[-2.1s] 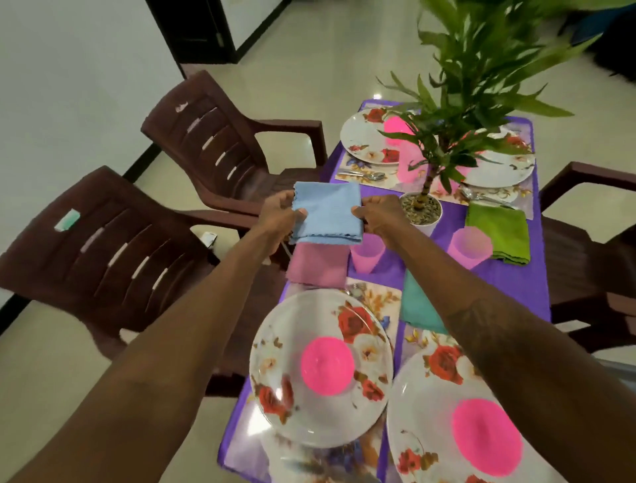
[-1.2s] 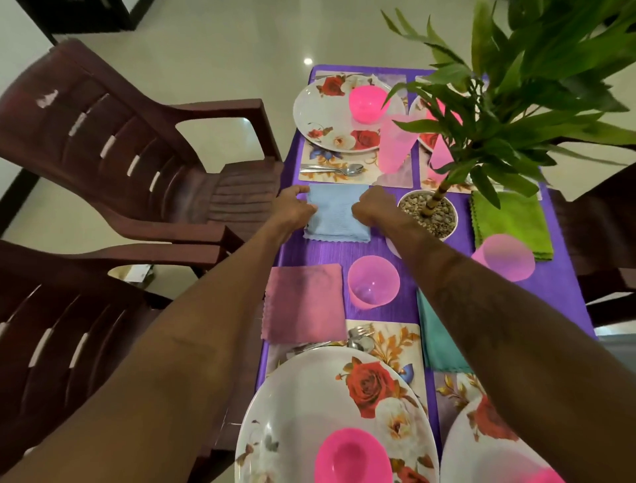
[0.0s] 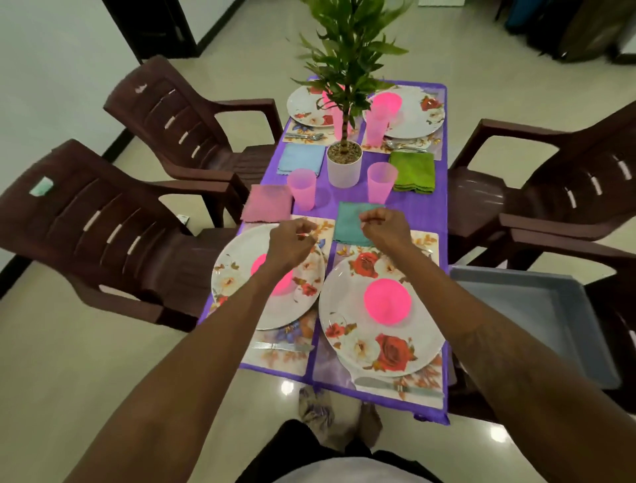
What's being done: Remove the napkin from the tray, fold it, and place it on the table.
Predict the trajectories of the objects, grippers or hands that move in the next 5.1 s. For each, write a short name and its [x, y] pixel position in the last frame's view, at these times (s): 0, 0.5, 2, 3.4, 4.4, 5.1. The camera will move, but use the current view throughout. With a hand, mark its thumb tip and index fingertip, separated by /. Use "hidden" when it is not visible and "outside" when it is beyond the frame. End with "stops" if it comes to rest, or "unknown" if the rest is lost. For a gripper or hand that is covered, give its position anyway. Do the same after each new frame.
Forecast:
left hand: [314, 237]/[314, 230] [334, 300]/[337, 293] [413, 257]/[413, 250] [372, 390]/[361, 389] [365, 385]/[355, 389] [364, 389]/[359, 396]
right hand: [364, 227]/[360, 220] [410, 290]/[404, 282] [407, 245]/[403, 243] [414, 283]/[407, 278] [413, 287]/[406, 279] [412, 292]/[405, 286]

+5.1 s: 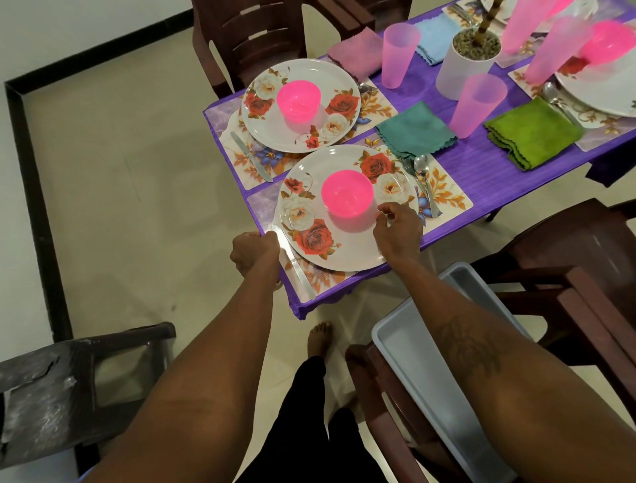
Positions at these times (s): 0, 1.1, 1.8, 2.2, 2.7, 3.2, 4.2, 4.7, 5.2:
floral placemat: [355, 212] [352, 214] [352, 216] [352, 218] [352, 219] [353, 219] [342, 244] stops
left hand: [269, 234]/[263, 236] [269, 238]/[259, 227] [269, 240]/[262, 226] [273, 251]/[264, 236] [273, 252]/[266, 236] [272, 244]/[262, 228] [390, 127]/[377, 129] [395, 115]/[389, 119] [396, 110]/[390, 117]
right hand: [381, 213]/[383, 206] [404, 214]/[422, 202] [409, 209]/[423, 218] [409, 213]/[423, 220] [415, 216]/[426, 224] [414, 211]/[426, 212] [449, 146]/[446, 159] [447, 135]/[445, 147] [439, 131]/[442, 141]

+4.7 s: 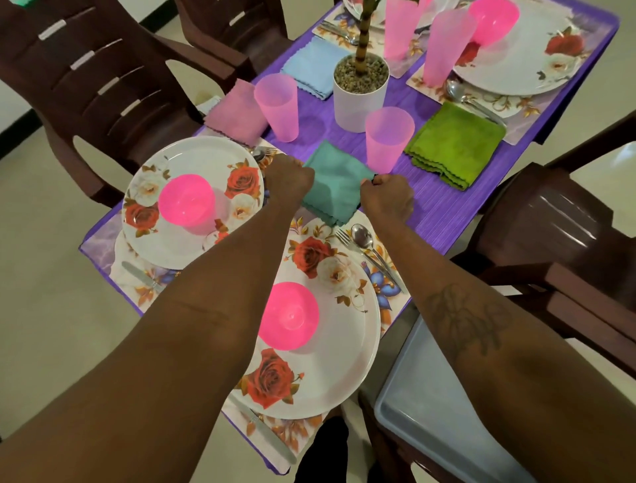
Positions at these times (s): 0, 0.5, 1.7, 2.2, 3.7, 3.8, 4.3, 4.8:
teal napkin: [335, 181] [332, 180] [283, 187] [257, 211] [403, 196] stops
pink plastic cup: [388, 138] [388, 138] [337, 163] [311, 182] stops
left hand: [304, 175]/[300, 180] [304, 168]/[301, 176] [254, 169]/[259, 163] [223, 192]/[231, 186] [376, 191]/[376, 177] [376, 188]/[374, 173] [370, 197]/[371, 180] [349, 242]/[343, 238]
right hand: [369, 182]/[372, 192] [359, 180]/[367, 189] [324, 186]/[352, 168] [297, 210]/[332, 182] [413, 209]/[426, 196] [413, 208]/[426, 199] [416, 203]/[440, 201] [370, 264]/[386, 267]

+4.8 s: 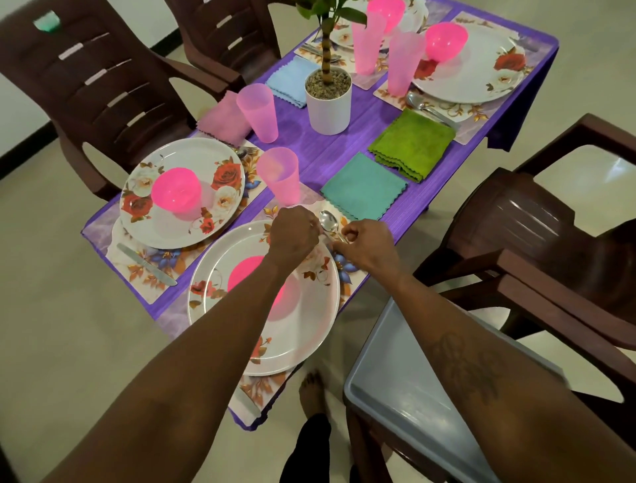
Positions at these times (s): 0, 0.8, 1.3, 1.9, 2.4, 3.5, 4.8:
small pink bowl: [253, 279] [253, 279] [253, 279] [253, 279] [253, 279] [255, 287] [229, 280]
left hand: [315, 224]/[311, 222] [327, 223]/[307, 227] [330, 223]/[308, 224] [336, 228]/[313, 232] [334, 226]/[311, 232] [228, 283]/[225, 288] [187, 307]/[190, 306]
right hand: [333, 244]/[348, 247] [353, 221]/[351, 223] [350, 223]/[348, 231] [349, 224]/[347, 233] [345, 221]/[343, 224] [270, 279]/[283, 278] [239, 285]/[249, 298]

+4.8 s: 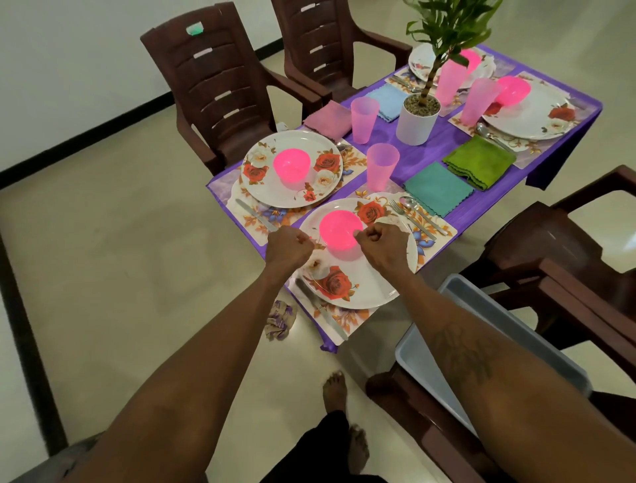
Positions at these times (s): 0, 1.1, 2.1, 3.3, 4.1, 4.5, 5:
steel table knife: [321, 308] [315, 303] [301, 289] [321, 309] stops
steel table knife: [256, 216] [256, 216] [256, 216] [251, 207] [229, 200] [221, 196] [217, 192]
left hand: [313, 241]/[310, 244] [302, 298]/[299, 293] [281, 269]/[275, 266] [240, 207]/[246, 205] [224, 193]/[231, 195] [219, 193]/[228, 193] [214, 194]/[222, 193]
right hand: [356, 230]/[361, 242] [324, 315]/[328, 314] [310, 284]/[312, 283] [258, 216]/[264, 215] [243, 213]/[246, 214] [235, 210]/[239, 213] [233, 210]/[238, 211]

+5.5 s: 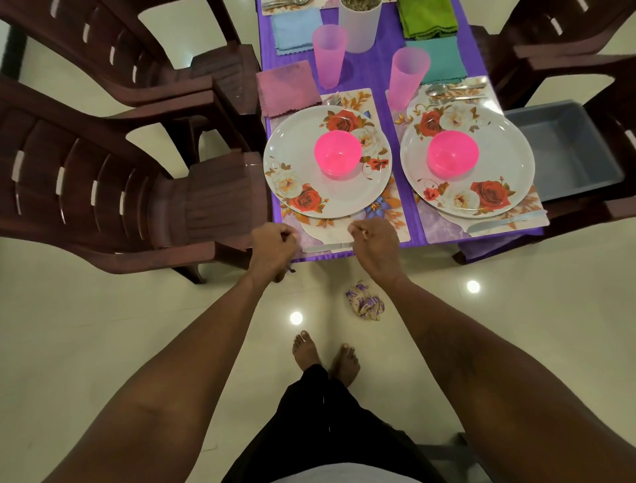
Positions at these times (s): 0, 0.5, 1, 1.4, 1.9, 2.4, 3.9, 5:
white floral plate: [328, 161] [328, 162] [332, 173] [335, 178] stops
left hand: [291, 229]/[293, 230] [292, 201]/[281, 197] [296, 215]/[293, 213] [299, 221]/[291, 216] [285, 232]/[277, 231] [296, 229]/[282, 233] [301, 239]/[281, 251] [288, 248]/[277, 254]
right hand: [358, 225]/[354, 231] [367, 197]/[371, 204] [367, 214]/[377, 218] [370, 224]/[381, 226] [397, 229]/[394, 231] [392, 227]/[404, 220] [393, 226]/[406, 219] [388, 232]/[398, 225]

